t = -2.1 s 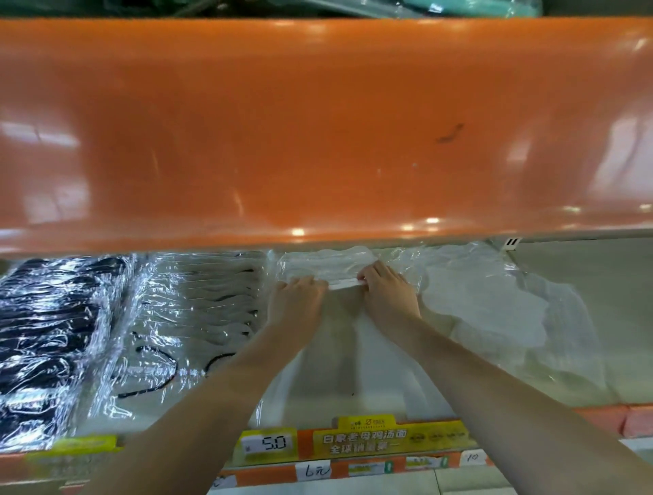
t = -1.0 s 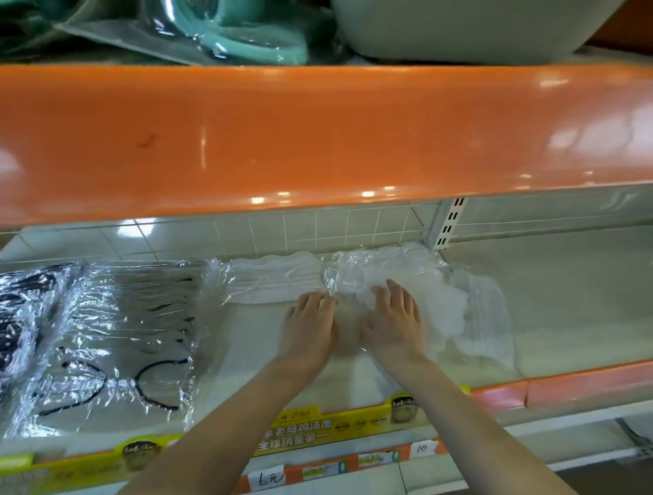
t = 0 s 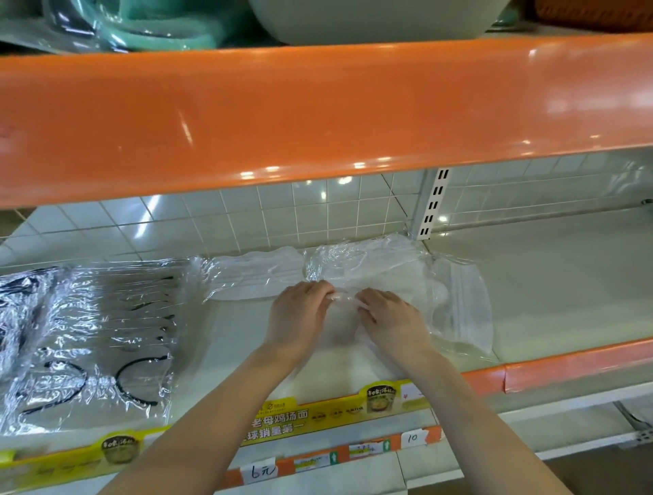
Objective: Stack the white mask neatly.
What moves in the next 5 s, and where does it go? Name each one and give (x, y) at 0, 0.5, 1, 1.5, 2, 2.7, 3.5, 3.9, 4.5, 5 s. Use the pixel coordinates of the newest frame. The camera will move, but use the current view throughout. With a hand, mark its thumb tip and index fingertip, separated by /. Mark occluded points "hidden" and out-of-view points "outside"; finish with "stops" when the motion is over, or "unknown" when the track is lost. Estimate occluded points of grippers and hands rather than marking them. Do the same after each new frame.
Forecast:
white mask in clear wrapper: (367, 296) (314, 285) (273, 288) (254, 291) (251, 291) (251, 295) (251, 295) (251, 295) (251, 295) hidden
white mask in clear wrapper: hidden hidden hidden (389, 296) (389, 296) (389, 296) (400, 310) (389, 307) (328, 299) (294, 317)
left hand: (333, 299)/(327, 300) (262, 266)/(251, 279) (233, 305)/(225, 274) (265, 311)/(250, 288) (253, 306)/(243, 297) (343, 315)/(347, 295) (365, 331)/(371, 305) (369, 301)/(357, 257) (308, 287)/(309, 282) (260, 295)/(266, 296)
right hand: (363, 302)/(357, 294) (369, 276)/(364, 274) (333, 280)/(322, 276) (299, 290)/(294, 258) (270, 307)/(275, 282) (355, 316)/(380, 290) (393, 321)/(392, 327) (394, 280)/(398, 291) (357, 298)/(364, 302) (328, 302)/(327, 302)

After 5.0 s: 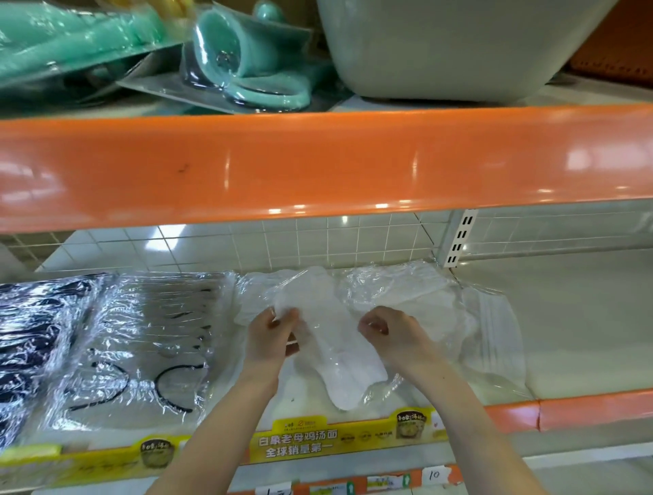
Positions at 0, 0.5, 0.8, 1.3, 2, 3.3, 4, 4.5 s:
white mask in clear wrapper: (329, 335) (323, 306) (305, 311) (282, 308) (279, 300) (291, 311) (291, 311) hidden
white mask in clear wrapper: hidden hidden (419, 353) (419, 353) (419, 353) (409, 348) (375, 318) (342, 318)
left hand: (296, 312)/(302, 313) (332, 326)/(311, 297) (275, 327)/(308, 311) (260, 350)/(276, 325) (284, 327)/(277, 331) (398, 349)/(395, 333) (358, 316)/(355, 313) (315, 312)/(327, 306)
right hand: (360, 322)/(358, 323) (342, 312)/(343, 310) (323, 316)/(316, 329) (311, 329)/(314, 320) (307, 322)/(306, 307) (410, 356)/(414, 356) (417, 320)/(390, 304) (361, 327)/(358, 318)

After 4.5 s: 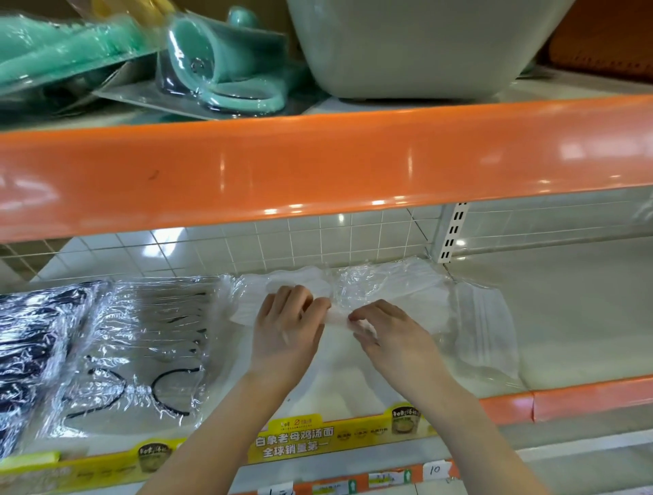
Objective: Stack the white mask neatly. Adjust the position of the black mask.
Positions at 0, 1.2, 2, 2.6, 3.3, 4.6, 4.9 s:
white mask in clear wrapper: (335, 317) (284, 312) (278, 310) (272, 317) (272, 317) (272, 317) hidden
white mask in clear wrapper: hidden (390, 282) (390, 282) (390, 282) (395, 287) (372, 297) (356, 285)
left hand: (307, 312)/(319, 305) (278, 346)/(277, 330) (284, 332)/(275, 332) (312, 344)/(314, 325) (379, 325)/(379, 310) (330, 278)/(333, 282) (301, 277)/(301, 275)
right hand: (353, 325)/(350, 316) (308, 319)/(301, 298) (300, 322)/(302, 310) (343, 298)/(336, 285) (384, 317)/(381, 300) (412, 282)/(418, 284) (400, 283)/(404, 290)

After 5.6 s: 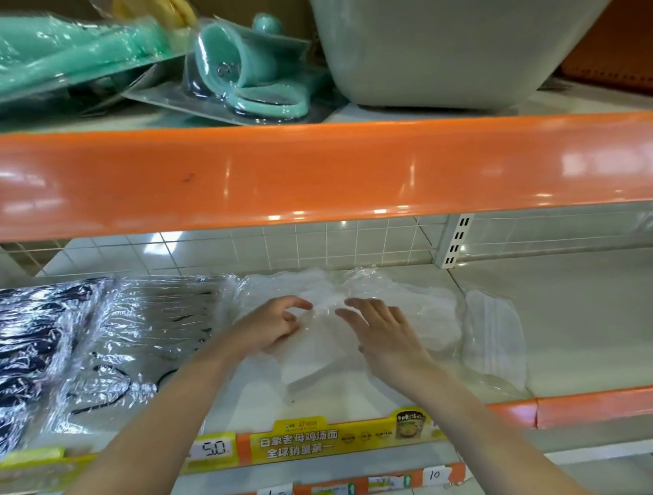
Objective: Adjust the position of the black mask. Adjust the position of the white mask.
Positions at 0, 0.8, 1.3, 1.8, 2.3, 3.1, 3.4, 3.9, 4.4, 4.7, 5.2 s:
white mask in clear wrapper: (318, 337) (303, 321) (298, 317) (296, 313) (291, 311) (290, 309) (284, 316) (284, 316) (284, 316) (284, 316) hidden
white mask in clear wrapper: hidden hidden hidden hidden hidden hidden (398, 307) (398, 307) (403, 309) (390, 308) (356, 327)
left hand: (296, 320)/(314, 306) (297, 330)/(298, 305) (265, 325)/(282, 302) (278, 322)/(276, 309) (281, 322)/(285, 303) (297, 324)/(298, 302) (310, 308)/(301, 294) (364, 325)/(370, 310) (355, 335)/(364, 309) (351, 312)/(349, 305) (346, 307)/(355, 308)
right hand: (375, 356)/(342, 312) (328, 329)/(321, 316) (324, 306)/(334, 307) (333, 316)/(337, 294) (326, 308)/(335, 290) (336, 306)/(342, 288) (353, 314)/(352, 292) (372, 329)/(384, 302) (393, 328)/(391, 323) (406, 318)/(406, 317) (385, 331)/(370, 330)

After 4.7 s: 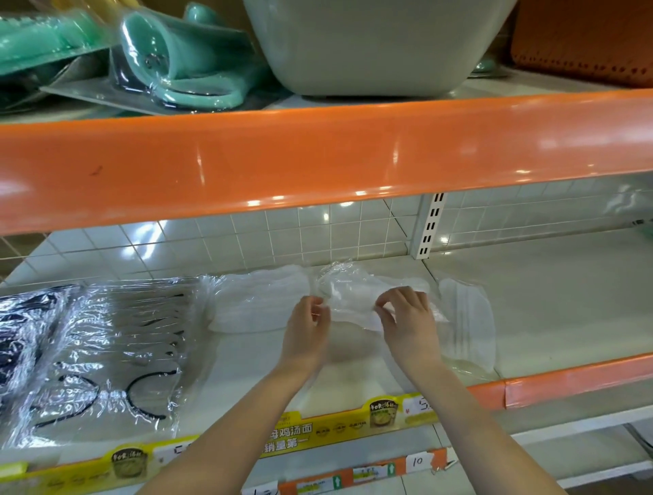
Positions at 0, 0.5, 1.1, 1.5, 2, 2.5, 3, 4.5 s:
white mask in clear wrapper: (362, 300) (328, 320) (283, 303) (267, 303) (264, 307) (260, 311) (254, 307) (254, 315)
left hand: (325, 307)/(323, 299) (319, 301)/(328, 303) (284, 308)/(293, 307) (249, 291)/(242, 279) (269, 349)/(271, 325) (258, 345)/(250, 333) (263, 334)/(262, 334) (357, 333)/(362, 317)
right hand: (379, 310)/(379, 308) (358, 323)/(342, 323) (341, 349)/(322, 328) (327, 308)/(307, 299) (300, 320)/(286, 312) (292, 315)/(290, 295) (290, 317)/(295, 295) (379, 354)/(385, 347)

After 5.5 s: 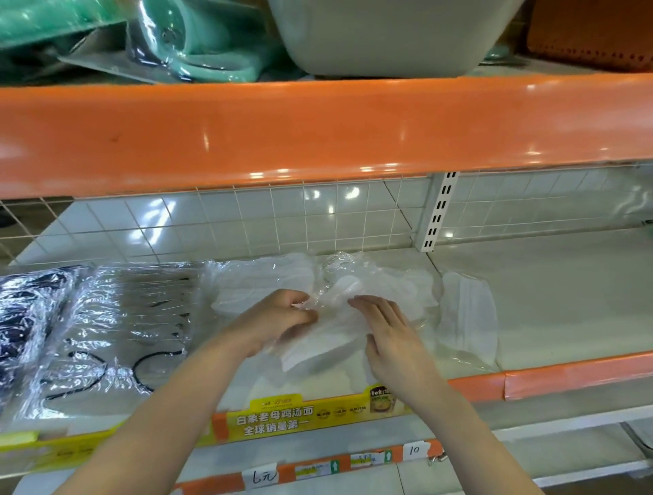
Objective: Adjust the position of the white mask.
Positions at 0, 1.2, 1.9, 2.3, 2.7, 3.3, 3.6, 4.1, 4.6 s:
white mask in clear wrapper: (326, 325) (270, 295) (267, 301) (260, 310) (260, 310) (260, 310) (260, 310) hidden hidden
white mask in clear wrapper: hidden (363, 286) (363, 286) (363, 286) (363, 286) (366, 277) (346, 281) (314, 299) (286, 304)
left hand: (321, 312)/(325, 311) (247, 312)/(263, 298) (264, 314)/(262, 294) (313, 317)/(320, 296) (350, 317)/(356, 303) (365, 289)/(357, 284) (334, 278)/(339, 273) (281, 304)/(283, 297) (258, 324)/(265, 302)
right hand: (381, 343)/(351, 304) (305, 302)/(298, 300) (291, 309)/(288, 299) (353, 306)/(355, 284) (369, 309)/(382, 298) (394, 303)/(393, 310) (379, 311)/(369, 306) (360, 319)/(368, 300) (335, 311)/(341, 290)

